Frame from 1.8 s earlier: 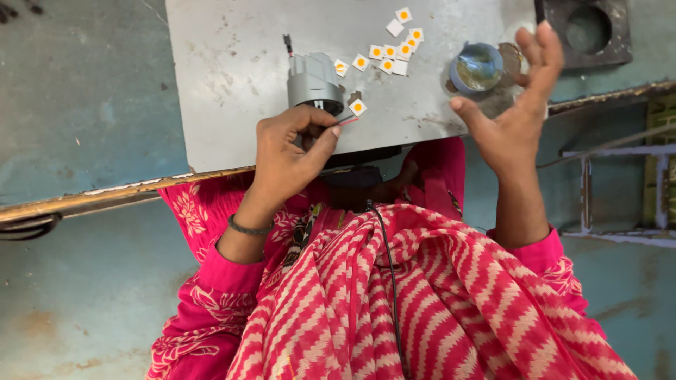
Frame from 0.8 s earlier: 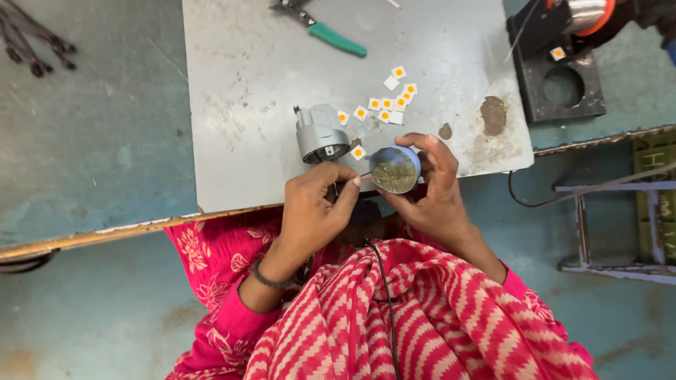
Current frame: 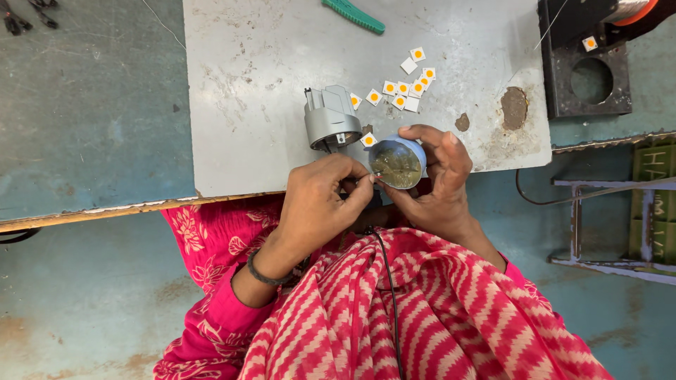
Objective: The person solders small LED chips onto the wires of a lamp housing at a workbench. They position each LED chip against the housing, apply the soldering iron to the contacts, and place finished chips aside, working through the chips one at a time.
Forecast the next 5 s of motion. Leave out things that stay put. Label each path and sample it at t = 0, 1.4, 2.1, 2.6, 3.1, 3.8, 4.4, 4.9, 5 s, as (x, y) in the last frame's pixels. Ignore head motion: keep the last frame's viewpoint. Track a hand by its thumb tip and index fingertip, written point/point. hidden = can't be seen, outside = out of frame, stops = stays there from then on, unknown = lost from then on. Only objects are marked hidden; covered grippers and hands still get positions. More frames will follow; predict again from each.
grey lamp housing with wires: (332, 118) (329, 125) (316, 108) (312, 102) (309, 98) (304, 91) (294, 48) (285, 11) (282, 4)
small blue flux tub: (398, 163) (401, 171) (386, 149) (378, 143) (372, 133) (374, 115) (426, 30) outside outside
left hand: (369, 178)/(361, 176) (362, 186)/(354, 182) (349, 170)/(343, 167) (346, 167)/(340, 164) (343, 161)/(337, 158) (336, 155)/(331, 150) (305, 98)/(300, 93) (296, 69)/(292, 65) (296, 64)/(292, 60)
right hand: (378, 181)/(448, 136) (382, 188)/(455, 143) (376, 177)/(450, 120) (369, 174)/(441, 115) (368, 172)/(439, 110) (373, 159)/(452, 93) (421, 80)/(500, 16) (418, 44)/outside (418, 40)/outside

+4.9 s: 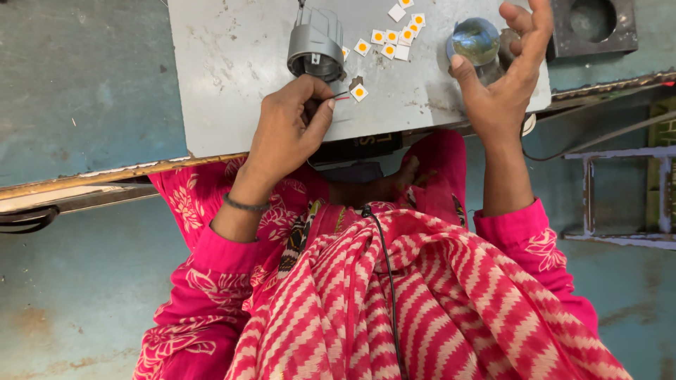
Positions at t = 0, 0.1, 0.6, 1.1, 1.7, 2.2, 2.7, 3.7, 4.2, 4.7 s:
grey lamp housing with wires: (316, 46) (313, 41) (310, 40) (320, 60) (331, 81) (328, 88) (332, 95) (334, 82) (328, 83) (327, 92)
white and yellow LED chip: (359, 93) (359, 93) (359, 93) (359, 93) (369, 119) (363, 132) (371, 163) (378, 172) stops
left hand: (329, 103)/(324, 99) (328, 99)/(324, 95) (329, 104)/(320, 100) (336, 126)/(330, 122) (344, 148)/(343, 144) (346, 157)/(341, 151) (353, 173)/(348, 170) (351, 162)/(347, 155) (349, 162)/(342, 155) (347, 169)/(341, 161)
right hand: (451, 66)/(531, 7) (451, 61)/(525, 5) (444, 68)/(464, 49) (396, 97)/(395, 86) (377, 132)/(375, 110) (374, 154)/(381, 130) (381, 179)/(381, 155) outside unknown

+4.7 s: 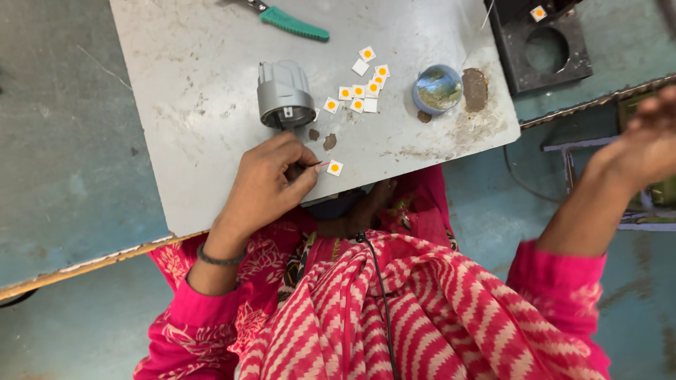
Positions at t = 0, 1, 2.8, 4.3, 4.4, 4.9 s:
grey lamp housing with wires: (285, 95) (294, 96) (303, 102) (287, 75) (288, 76) (294, 76)
blue-handled soldering iron: hidden (540, 56) hidden (501, 155) (499, 154) (504, 162)
left hand: (316, 169)/(309, 162) (320, 167)/(317, 160) (331, 178)/(326, 170) (318, 157)/(315, 151) stops

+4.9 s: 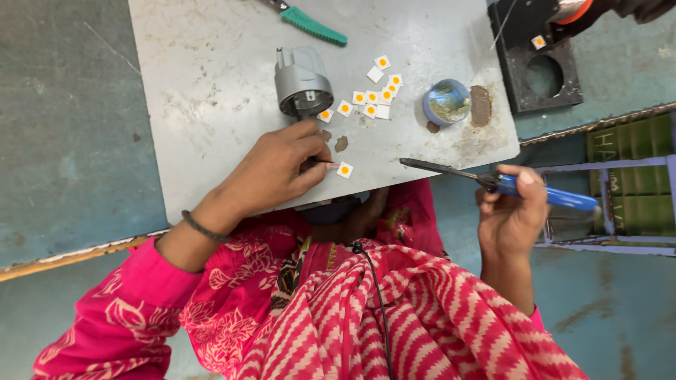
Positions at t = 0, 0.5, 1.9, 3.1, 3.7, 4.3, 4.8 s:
blue-handled soldering iron: (496, 183) (492, 182) (449, 167) (440, 168) (447, 163) (432, 167) (452, 164)
right hand: (529, 176)/(505, 172) (530, 178)/(506, 177) (474, 160)/(463, 155) (456, 159)/(450, 155) (466, 152)/(457, 153) (443, 157)/(441, 152) (466, 153)/(460, 152)

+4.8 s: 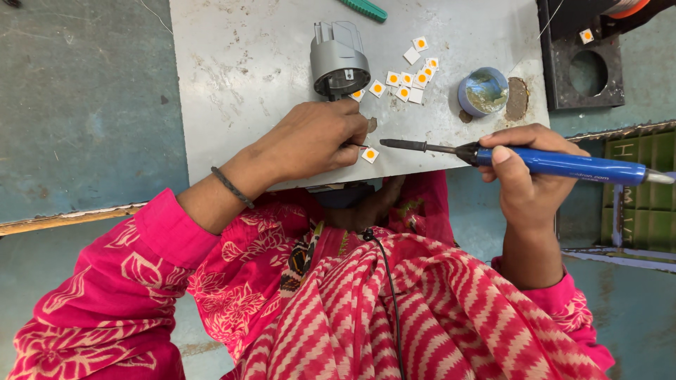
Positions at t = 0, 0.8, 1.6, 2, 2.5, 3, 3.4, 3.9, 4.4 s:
grey lamp housing with wires: (339, 59) (326, 55) (340, 47) stops
blue-handled soldering iron: (481, 155) (450, 206) (485, 167) (477, 164) (474, 149) (473, 149) (484, 148) (475, 149) (479, 132)
left hand: (353, 150)/(353, 142) (345, 147)/(339, 140) (359, 143)/(358, 133) stops
right hand: (499, 144)/(490, 143) (436, 220)/(451, 209) (509, 164)/(506, 158) (495, 155)/(494, 153) (487, 138)/(485, 139) (487, 139)/(483, 140) (501, 136)/(497, 140) (492, 137)/(488, 140) (497, 118)/(491, 119)

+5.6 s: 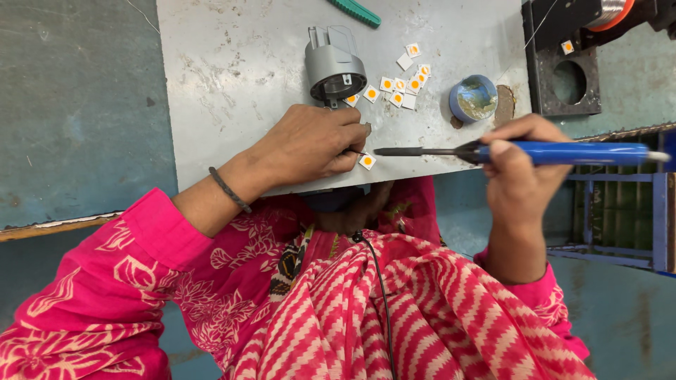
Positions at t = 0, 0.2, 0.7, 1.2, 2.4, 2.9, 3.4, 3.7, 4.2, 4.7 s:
blue-handled soldering iron: (481, 152) (508, 154) (535, 161) (521, 156) (518, 161) (513, 164) (513, 154) (523, 138) (542, 123) (533, 132)
right hand: (500, 143)/(492, 145) (533, 145)/(524, 148) (559, 157)/(552, 156) (543, 150)/(537, 147) (531, 155)/(530, 155) (523, 158)/(523, 158) (521, 147)/(522, 146) (536, 128)/(531, 131) (561, 112)/(553, 114) (552, 120)/(544, 122)

